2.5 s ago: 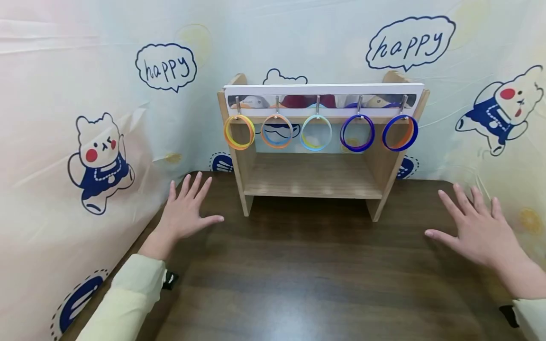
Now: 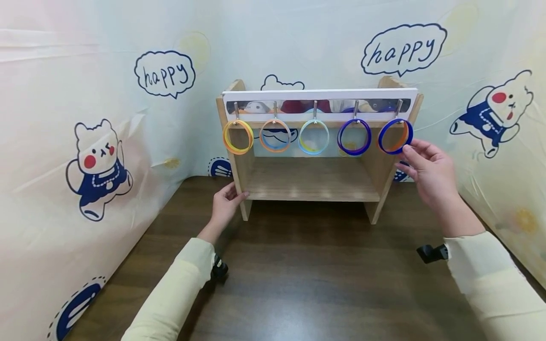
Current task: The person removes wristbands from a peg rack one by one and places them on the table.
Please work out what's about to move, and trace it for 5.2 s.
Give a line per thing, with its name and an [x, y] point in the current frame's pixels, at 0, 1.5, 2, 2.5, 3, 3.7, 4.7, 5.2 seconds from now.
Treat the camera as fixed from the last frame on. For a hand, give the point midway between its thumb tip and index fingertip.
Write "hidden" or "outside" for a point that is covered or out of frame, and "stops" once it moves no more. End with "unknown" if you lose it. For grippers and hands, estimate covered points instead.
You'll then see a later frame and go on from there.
dark blue wristband: [396, 136] [403, 130] [380, 150] [335, 187] [304, 208] [278, 231] [260, 244] [259, 245]
right hand: [396, 143] [410, 132] [387, 148] [343, 183] [308, 205] [280, 228] [261, 238] [259, 239]

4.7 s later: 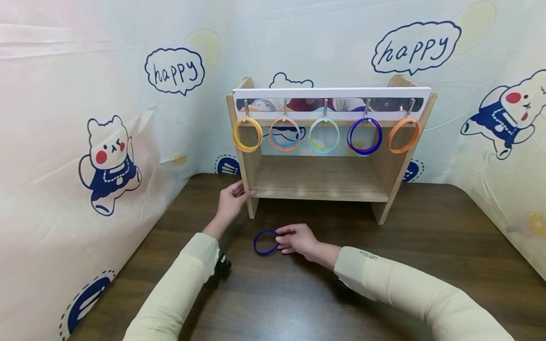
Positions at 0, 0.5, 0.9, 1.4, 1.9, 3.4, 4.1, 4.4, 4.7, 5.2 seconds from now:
right hand: [268, 236] [266, 237] [267, 237] [268, 238] [276, 228] [375, 170] [406, 147] [406, 143] stops

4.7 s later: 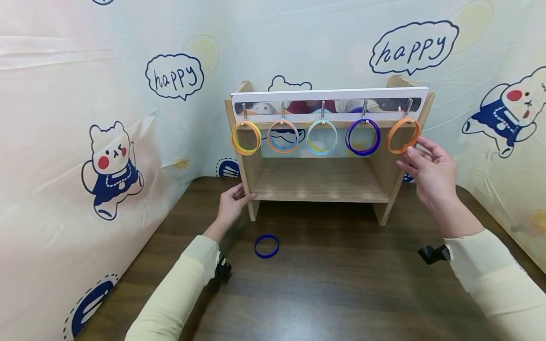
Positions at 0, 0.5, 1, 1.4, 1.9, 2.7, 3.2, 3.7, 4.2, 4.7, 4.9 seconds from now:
orange wristband: [404, 135] [404, 137] [406, 134] [415, 128] [415, 133] [358, 188] [320, 223] [302, 234] [293, 243] stops
right hand: [403, 141] [405, 142] [414, 136] [424, 132] [426, 135] [366, 186] [325, 219] [306, 231] [297, 240] stops

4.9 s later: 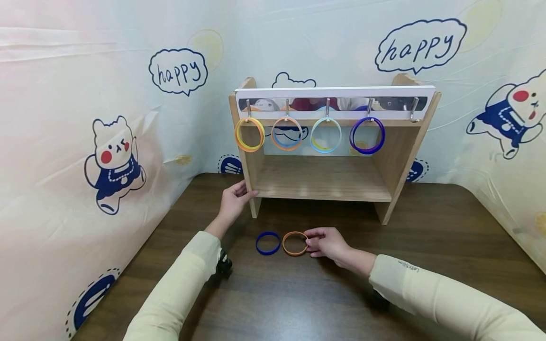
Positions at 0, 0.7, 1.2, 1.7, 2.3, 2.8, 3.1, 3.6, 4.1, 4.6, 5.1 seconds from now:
right hand: [298, 238] [298, 240] [299, 240] [306, 229] [323, 201] [349, 170] [368, 155] [372, 146] [370, 143] [374, 141] [379, 140]

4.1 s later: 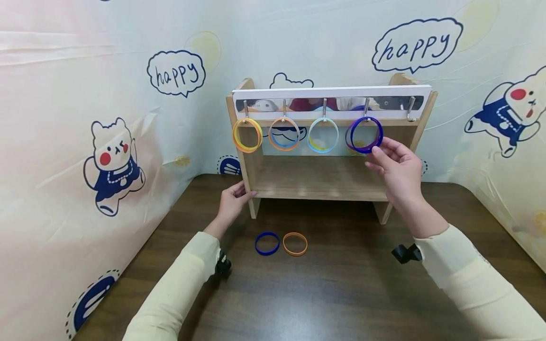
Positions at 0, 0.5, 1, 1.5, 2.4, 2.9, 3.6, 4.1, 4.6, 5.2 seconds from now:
dark blue wristband: [367, 134] [369, 135] [371, 135] [376, 132] [360, 164] [344, 194] [330, 229] [327, 240] [326, 244] [324, 246]
right hand: [367, 143] [371, 141] [375, 140] [384, 135] [368, 163] [351, 191] [336, 227] [332, 238] [330, 240] [327, 242]

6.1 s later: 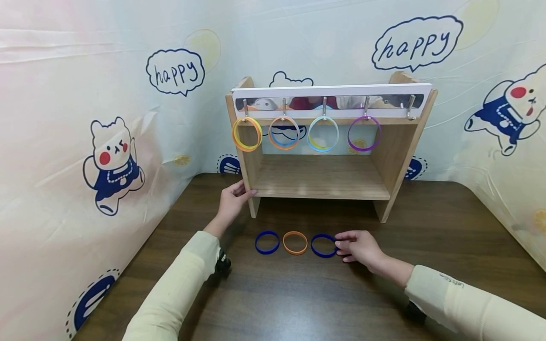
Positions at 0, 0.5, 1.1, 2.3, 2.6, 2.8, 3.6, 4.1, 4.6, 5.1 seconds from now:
purple wristband: [364, 134] [364, 134] [364, 134] [364, 134] [364, 134] [364, 133] [377, 130] [374, 151] [364, 175] [357, 197]
right hand: [328, 242] [333, 230] [340, 196] [365, 136] [365, 137] [366, 135] [382, 129] [382, 146] [371, 171] [361, 194]

